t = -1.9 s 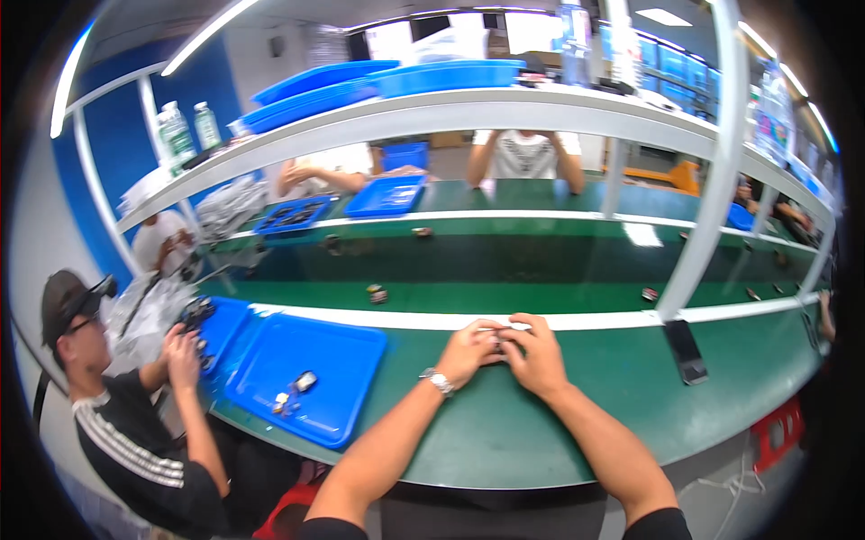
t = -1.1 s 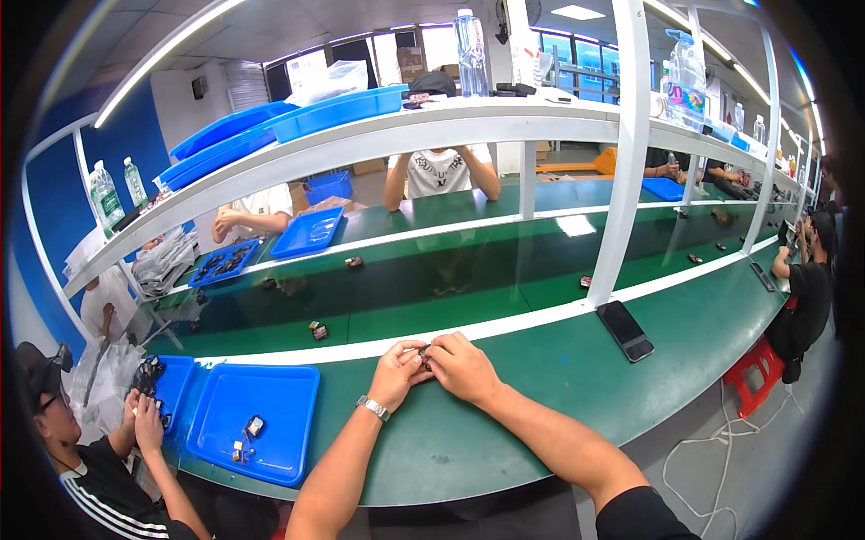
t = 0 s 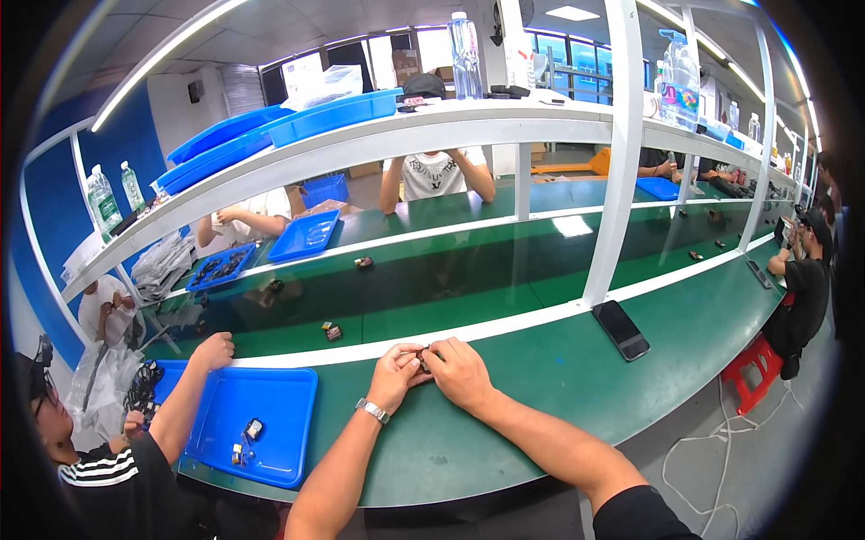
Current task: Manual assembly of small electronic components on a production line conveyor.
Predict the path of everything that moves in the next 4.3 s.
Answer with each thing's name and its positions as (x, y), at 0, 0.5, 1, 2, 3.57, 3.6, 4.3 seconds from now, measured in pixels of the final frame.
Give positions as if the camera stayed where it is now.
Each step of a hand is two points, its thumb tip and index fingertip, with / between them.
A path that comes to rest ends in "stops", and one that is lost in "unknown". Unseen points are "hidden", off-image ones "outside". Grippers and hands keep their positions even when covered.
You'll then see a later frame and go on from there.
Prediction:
small black electronic module with wires: (423, 360) (418, 360) (425, 360) (497, 302) stops
small black electronic module with wires: (333, 332) (333, 332) (333, 332) (333, 332) (421, 363) stops
left hand: (417, 361)/(421, 350) (413, 357)/(414, 346) (418, 359)/(420, 346) (397, 343)/(400, 342) (412, 363)/(417, 344) (413, 363)/(418, 345) (419, 373)/(420, 353)
right hand: (434, 365)/(430, 357) (435, 368)/(426, 352) (427, 376)/(425, 357) (410, 330)/(413, 305) (435, 369)/(423, 355) (435, 371)/(424, 357) (433, 374)/(429, 371)

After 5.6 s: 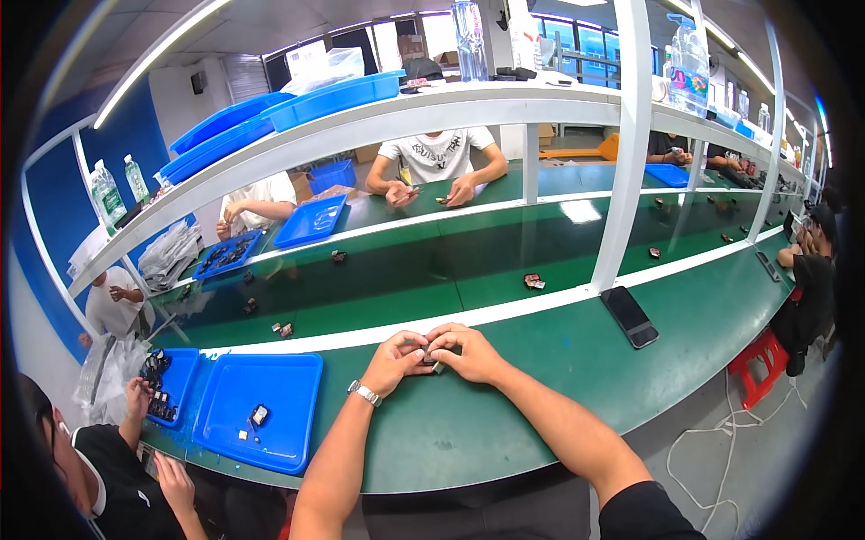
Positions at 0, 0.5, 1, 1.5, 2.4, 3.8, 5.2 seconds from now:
small black electronic module with wires: (428, 356) (429, 354) (424, 349) (422, 345) (422, 344) (424, 345) (467, 286)
left hand: (423, 352)/(424, 342) (424, 352)/(428, 342) (418, 348)/(424, 337) (418, 347)/(422, 334) (416, 344)/(421, 332) (419, 344)/(423, 331) (398, 325)/(400, 333)
right hand: (434, 355)/(431, 351) (433, 357)/(431, 353) (430, 356)/(427, 350) (427, 354)/(422, 346) (433, 350)/(426, 343) (435, 350)/(432, 341) (470, 291)/(471, 284)

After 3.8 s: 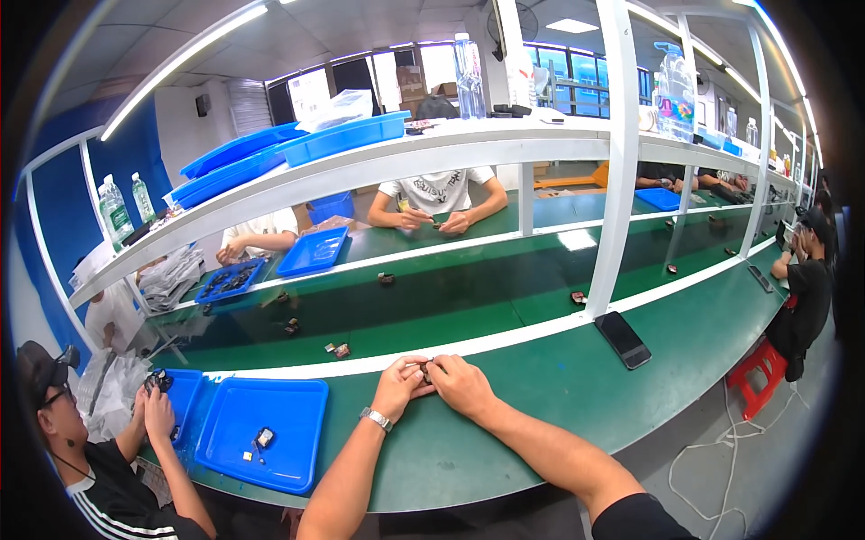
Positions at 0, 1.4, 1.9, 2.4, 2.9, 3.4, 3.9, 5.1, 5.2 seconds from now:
small black electronic module with wires: (426, 373) (466, 317) (495, 315) stops
small black electronic module with wires: (339, 350) (339, 350) (347, 348) (399, 387) (436, 367) (426, 370) (427, 371) (434, 367) (434, 366)
left hand: (421, 373)/(424, 360) (400, 354)/(402, 362) (366, 346)/(375, 365) (404, 354)/(416, 366) (420, 369)/(429, 360) stops
right hand: (436, 378)/(433, 369) (469, 321)/(470, 315) (372, 348)/(386, 332) (435, 388)/(429, 357) (435, 377)/(431, 364) (439, 375)/(429, 366) (441, 380)/(439, 373) (434, 380)/(434, 375) (433, 379)/(431, 375)

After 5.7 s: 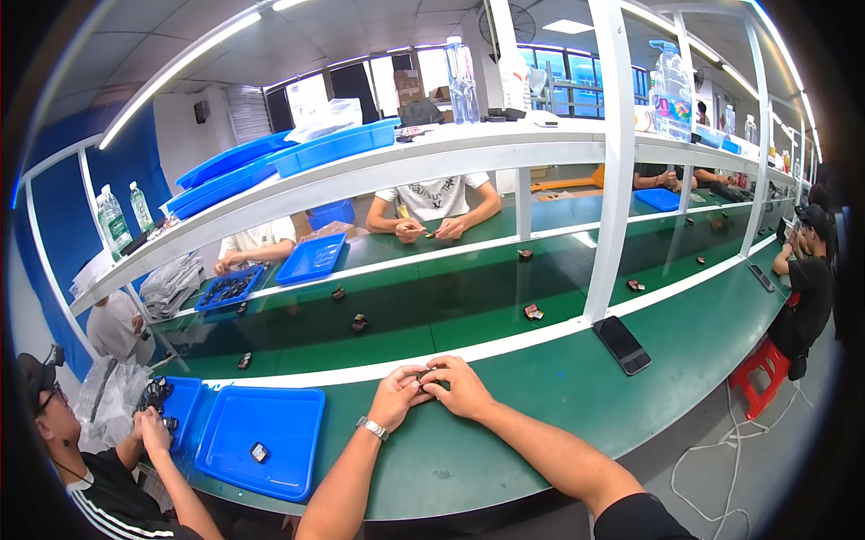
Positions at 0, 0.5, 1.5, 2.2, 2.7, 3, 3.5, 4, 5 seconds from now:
small black electronic module with wires: (420, 379) (419, 377) (422, 380) (420, 377) (422, 380) (424, 381) (428, 385) (429, 384) (491, 328)
small black module with yellow tab: (358, 323) (358, 323) (358, 323) (358, 323) (358, 323) (358, 323) (358, 323) (358, 323) (422, 308)
right hand: (428, 388)/(425, 383) (427, 387)/(422, 381) (427, 386)/(422, 380) (430, 384)/(429, 378) (430, 381)/(431, 376) (431, 381)/(431, 376) (432, 377)/(432, 369) (431, 378)/(432, 369) (429, 316)/(446, 297)

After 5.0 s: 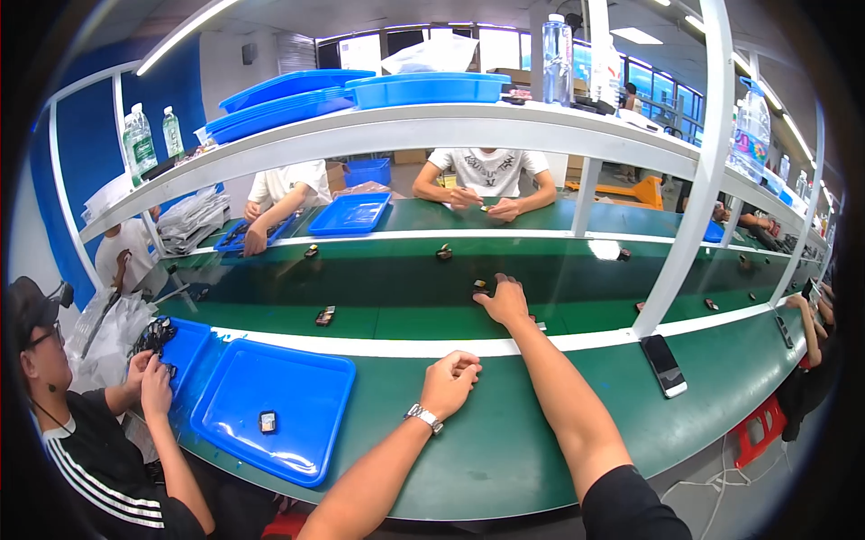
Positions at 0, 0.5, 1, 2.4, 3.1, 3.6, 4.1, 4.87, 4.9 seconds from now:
small black module with yellow tab: (481, 288) (503, 354) (543, 387) (562, 375) (553, 373) (546, 370) (541, 376) (546, 382) (546, 382)
left hand: (472, 367)/(476, 363) (459, 357)/(466, 359) (462, 359)/(470, 351) (467, 371)/(475, 356) (476, 384)/(483, 359) (474, 383)/(482, 362) (474, 377)/(478, 359) (466, 374)/(472, 358) (466, 374)/(472, 358)
right hand: (478, 296)/(499, 279) (478, 360)/(471, 319) (488, 374)/(486, 341) (484, 387)/(486, 377) (485, 384)/(484, 380) (484, 387)/(482, 382) (484, 383)/(482, 378) (477, 381)/(475, 374) (477, 380)/(475, 374)

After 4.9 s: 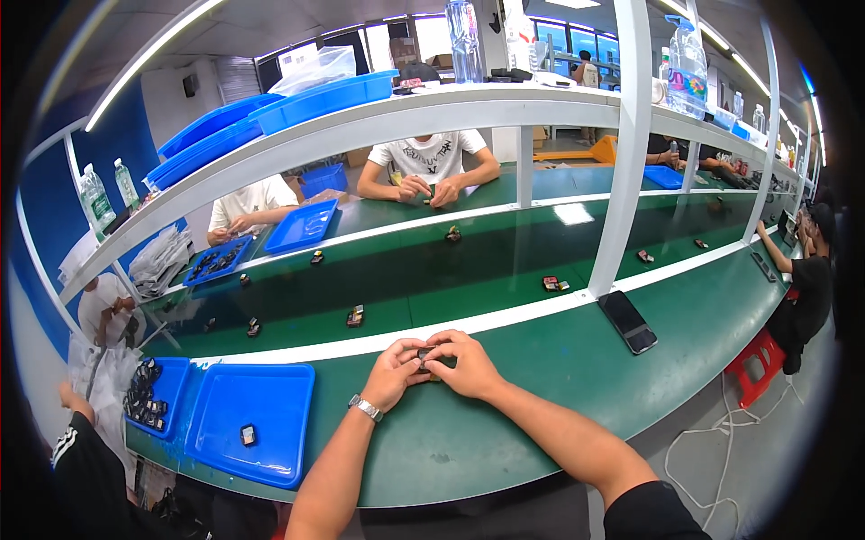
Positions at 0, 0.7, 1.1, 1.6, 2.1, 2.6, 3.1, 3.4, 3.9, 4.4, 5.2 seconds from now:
left hand: (419, 360)/(423, 345) (416, 357)/(420, 345) (418, 355)/(419, 352) (420, 358)/(421, 357) (421, 360)/(424, 359) (423, 360)/(422, 360) (424, 361)/(424, 361) (423, 363)/(424, 363) (423, 359)/(427, 351) (418, 360)/(420, 358) (416, 358)/(418, 347)

